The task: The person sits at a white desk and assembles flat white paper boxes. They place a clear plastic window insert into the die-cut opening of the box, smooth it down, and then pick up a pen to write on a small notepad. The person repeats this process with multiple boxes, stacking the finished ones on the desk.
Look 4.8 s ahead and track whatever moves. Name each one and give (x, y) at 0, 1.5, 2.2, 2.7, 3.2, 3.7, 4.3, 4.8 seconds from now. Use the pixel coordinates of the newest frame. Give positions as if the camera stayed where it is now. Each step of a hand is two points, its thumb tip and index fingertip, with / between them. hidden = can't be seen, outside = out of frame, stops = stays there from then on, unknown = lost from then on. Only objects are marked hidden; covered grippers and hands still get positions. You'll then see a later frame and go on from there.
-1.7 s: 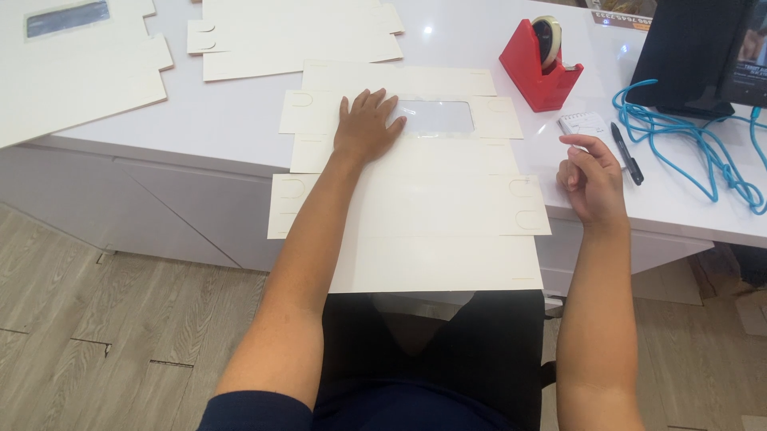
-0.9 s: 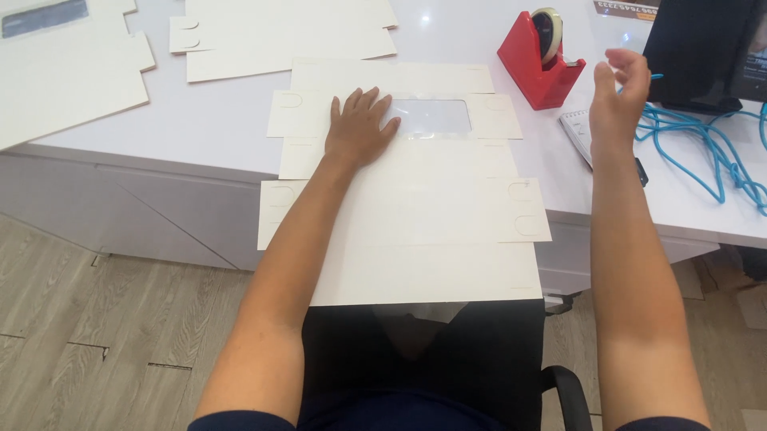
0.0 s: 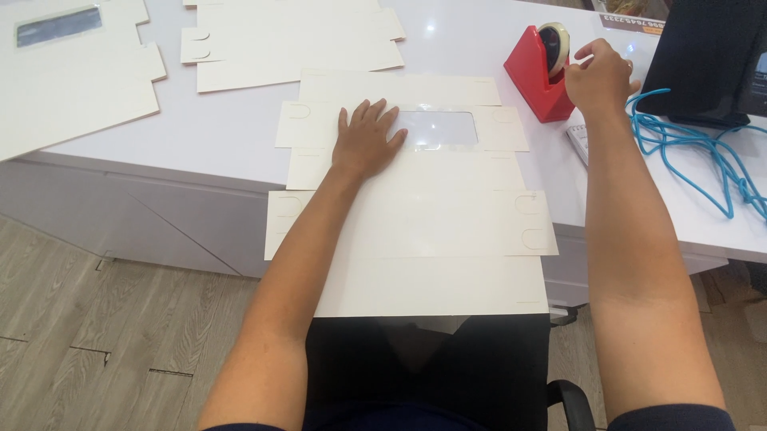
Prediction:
right hand: (571, 73)/(576, 57) (611, 97)/(611, 95) (592, 98)/(586, 108) (580, 94)/(577, 112) (572, 95)/(570, 111) stops

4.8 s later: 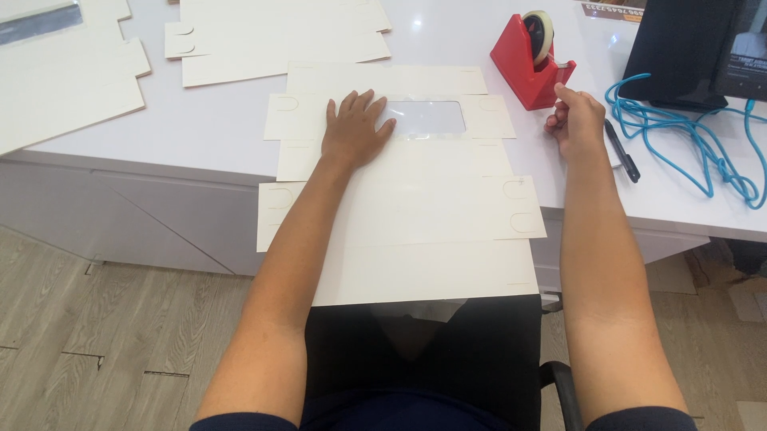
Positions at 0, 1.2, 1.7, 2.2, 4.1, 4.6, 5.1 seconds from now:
strip of clear tape: hidden (552, 103) (520, 142) (458, 353) hidden (419, 351) (420, 348)
left hand: (392, 122)/(384, 102) (391, 118)/(383, 98) (393, 117)/(393, 103) (457, 367)/(467, 343) (537, 404)/(554, 392) unknown
right hand: (557, 83)/(555, 100) (551, 93)/(564, 103) (554, 108)/(547, 155) (474, 370)/(468, 386) (442, 376)/(436, 378) (436, 384)/(422, 374) (437, 381)/(422, 371)

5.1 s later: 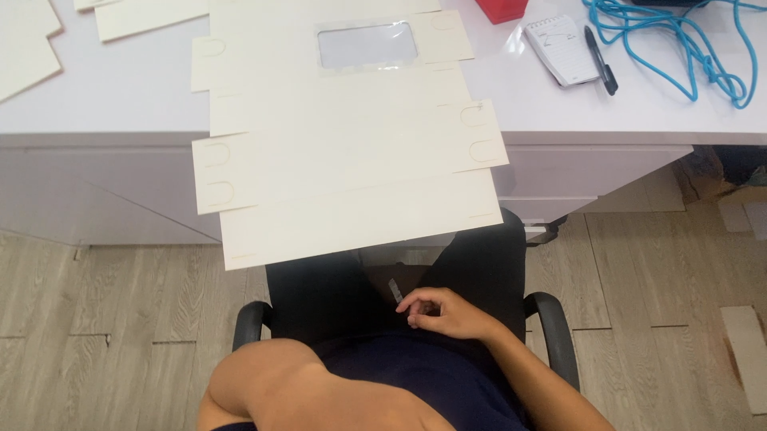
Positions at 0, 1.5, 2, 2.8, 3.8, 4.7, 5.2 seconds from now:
flat white box blank with clear window: (348, 117) (311, 125) (350, 126) stops
strip of clear tape: (395, 291) (510, 41) (394, 56) outside (308, 17) (305, 21) (305, 27)
right hand: (413, 320)/(399, 312) (523, 71)/(518, 51) (407, 50)/(410, 68) outside/(311, 8) (321, 12)/(329, 5) (322, 13)/(324, 14) (319, 19)/(325, 11)

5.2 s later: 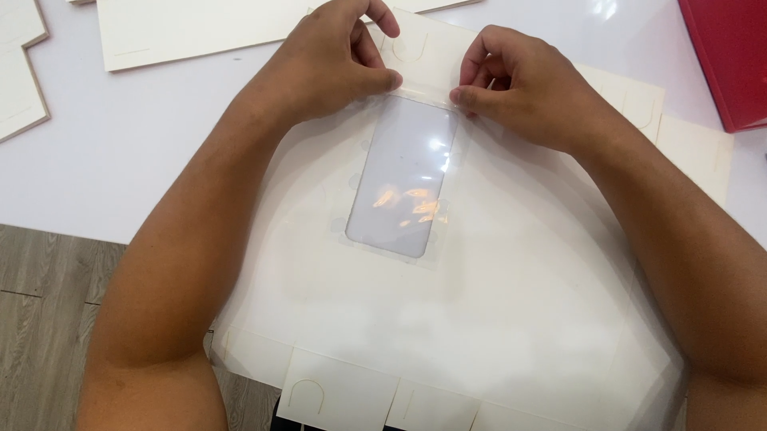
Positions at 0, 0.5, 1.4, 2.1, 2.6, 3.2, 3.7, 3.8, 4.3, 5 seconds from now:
left hand: (393, 83)/(388, 45) (387, 87)/(390, 47) (384, 89)/(386, 48) (378, 61)/(344, 57) (384, 77)/(347, 66) (400, 66)/(400, 44) (371, 43)/(391, 46) (372, 44)/(392, 45) (595, 71)/(608, 77) outside
right hand: (457, 97)/(472, 88) (453, 102)/(473, 92) (452, 103)/(468, 91) (470, 99)/(432, 72) (481, 101)/(438, 102) outside outside outside outside outside

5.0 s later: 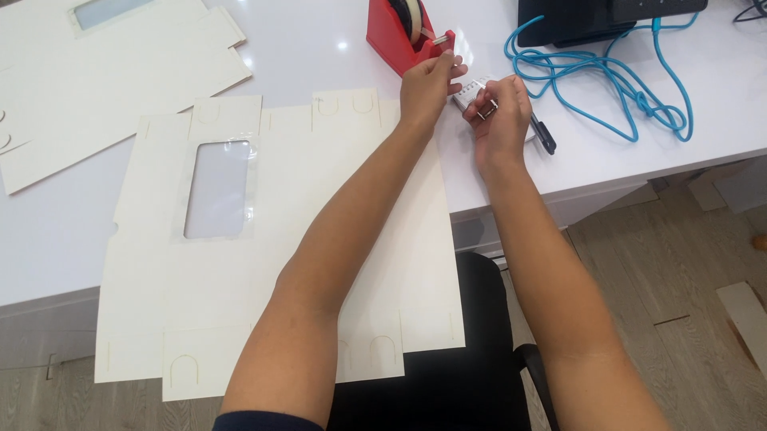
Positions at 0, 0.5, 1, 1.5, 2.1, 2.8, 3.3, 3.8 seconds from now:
flat white box blank with clear window: (283, 237) (283, 237) (283, 237) (283, 237) (283, 237) (286, 252) (215, 266) (198, 206)
strip of clear tape: (467, 62) (465, 97) (420, 101) (372, 367) outside (443, 290) (446, 229) (392, 152)
left hand: (448, 54)/(464, 63) (442, 69)/(454, 80) (409, 75)/(408, 49) (348, 363)/(343, 344) outside (111, 391)/(99, 362) outside (94, 403)/(75, 364)
right hand: (489, 84)/(495, 94) (480, 94)/(484, 102) (431, 111)/(436, 120) (423, 382)/(427, 397) (468, 429)/outside (466, 326)/(464, 302) (451, 253)/(468, 262) (407, 194)/(397, 177)

